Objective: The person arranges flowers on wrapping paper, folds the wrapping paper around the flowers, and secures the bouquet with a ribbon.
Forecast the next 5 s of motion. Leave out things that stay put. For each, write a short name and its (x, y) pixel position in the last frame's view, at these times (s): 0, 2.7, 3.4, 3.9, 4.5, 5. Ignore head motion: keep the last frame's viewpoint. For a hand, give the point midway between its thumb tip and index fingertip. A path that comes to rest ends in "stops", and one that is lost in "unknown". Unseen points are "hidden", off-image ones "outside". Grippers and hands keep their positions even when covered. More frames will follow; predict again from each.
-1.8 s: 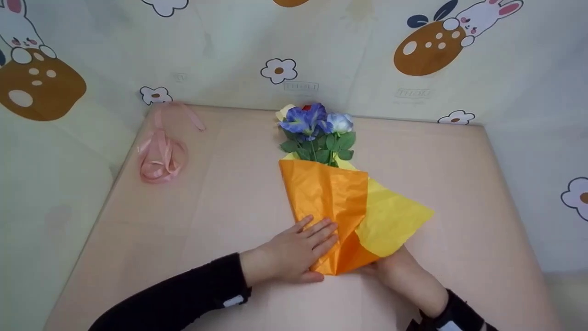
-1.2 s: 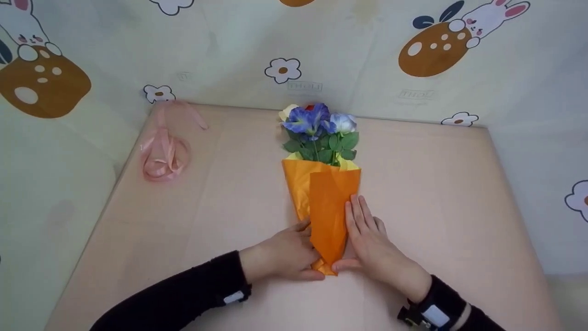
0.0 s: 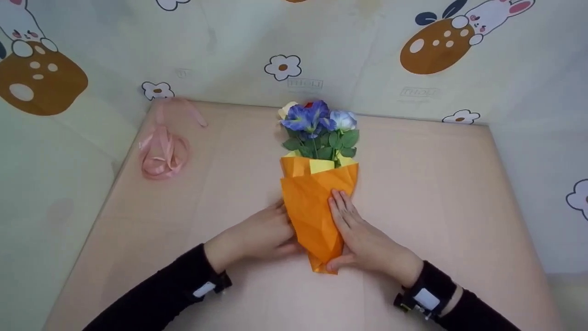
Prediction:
orange and yellow wrapping paper: (319, 210) (313, 210) (305, 211) (306, 212) stops
right hand: (324, 236) (319, 229) (307, 229) unknown

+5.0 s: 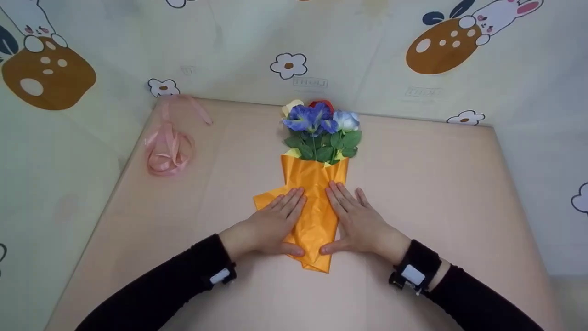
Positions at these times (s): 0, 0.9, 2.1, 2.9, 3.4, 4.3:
left hand: (303, 227) (301, 226) (285, 195) (310, 228) (305, 227) (304, 198)
right hand: (320, 222) (329, 191) (310, 229) (312, 234) stops

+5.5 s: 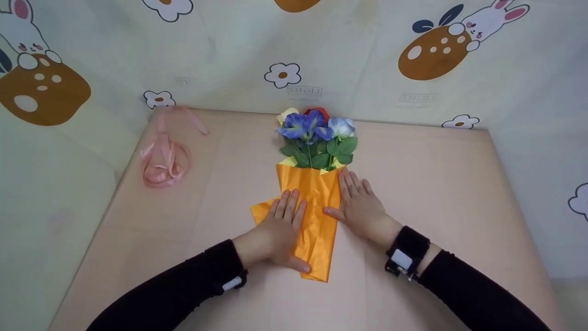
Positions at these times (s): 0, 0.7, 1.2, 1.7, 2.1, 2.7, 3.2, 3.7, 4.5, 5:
right hand: (326, 197) (314, 241) (314, 241) (314, 241) (314, 241) (315, 244) (316, 246) (314, 246) (325, 217) (337, 207)

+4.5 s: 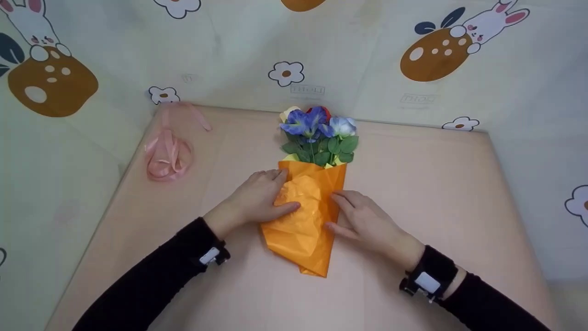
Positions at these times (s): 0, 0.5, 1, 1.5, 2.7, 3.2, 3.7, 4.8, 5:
pink ribbon: (168, 154) (168, 154) (168, 154) (168, 154) (168, 154) (168, 154) (168, 154) (168, 154) (166, 132)
left hand: (290, 191) (280, 178) (301, 212) (300, 231) unknown
right hand: (325, 213) (337, 204) (320, 223) (321, 226) unknown

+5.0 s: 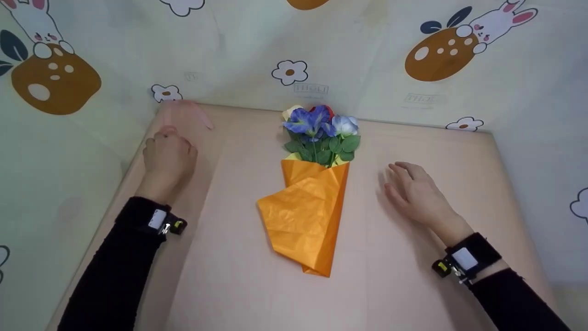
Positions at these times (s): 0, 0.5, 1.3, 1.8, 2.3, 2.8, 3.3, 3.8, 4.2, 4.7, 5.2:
pink ribbon: (169, 131) (169, 136) (202, 124) (314, 166) (334, 177) (323, 195) (315, 184) (307, 183) (313, 189) (304, 183) (319, 178)
left hand: (180, 146) (184, 156) (213, 137) (308, 170) (328, 188) (289, 174) (263, 167) (275, 174) (297, 183) (265, 169) (200, 173)
right hand: (385, 178) (392, 177) (379, 159) (337, 167) (335, 182) (387, 161) (405, 163) (324, 187) (315, 195) (360, 179) (437, 191)

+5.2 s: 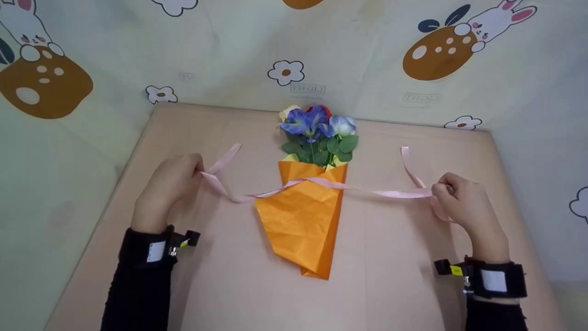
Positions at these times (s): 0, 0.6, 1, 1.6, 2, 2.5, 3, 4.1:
pink ribbon: (317, 181) (318, 192) (315, 192) (318, 194) (320, 225) (318, 265) (320, 286) (321, 286)
left hand: (196, 176) (199, 189) (255, 191) (252, 192) (253, 221) (246, 266) (237, 276) (288, 218)
right hand: (436, 191) (428, 197) (361, 196) (370, 204) (379, 234) (378, 280) (400, 293) (341, 214)

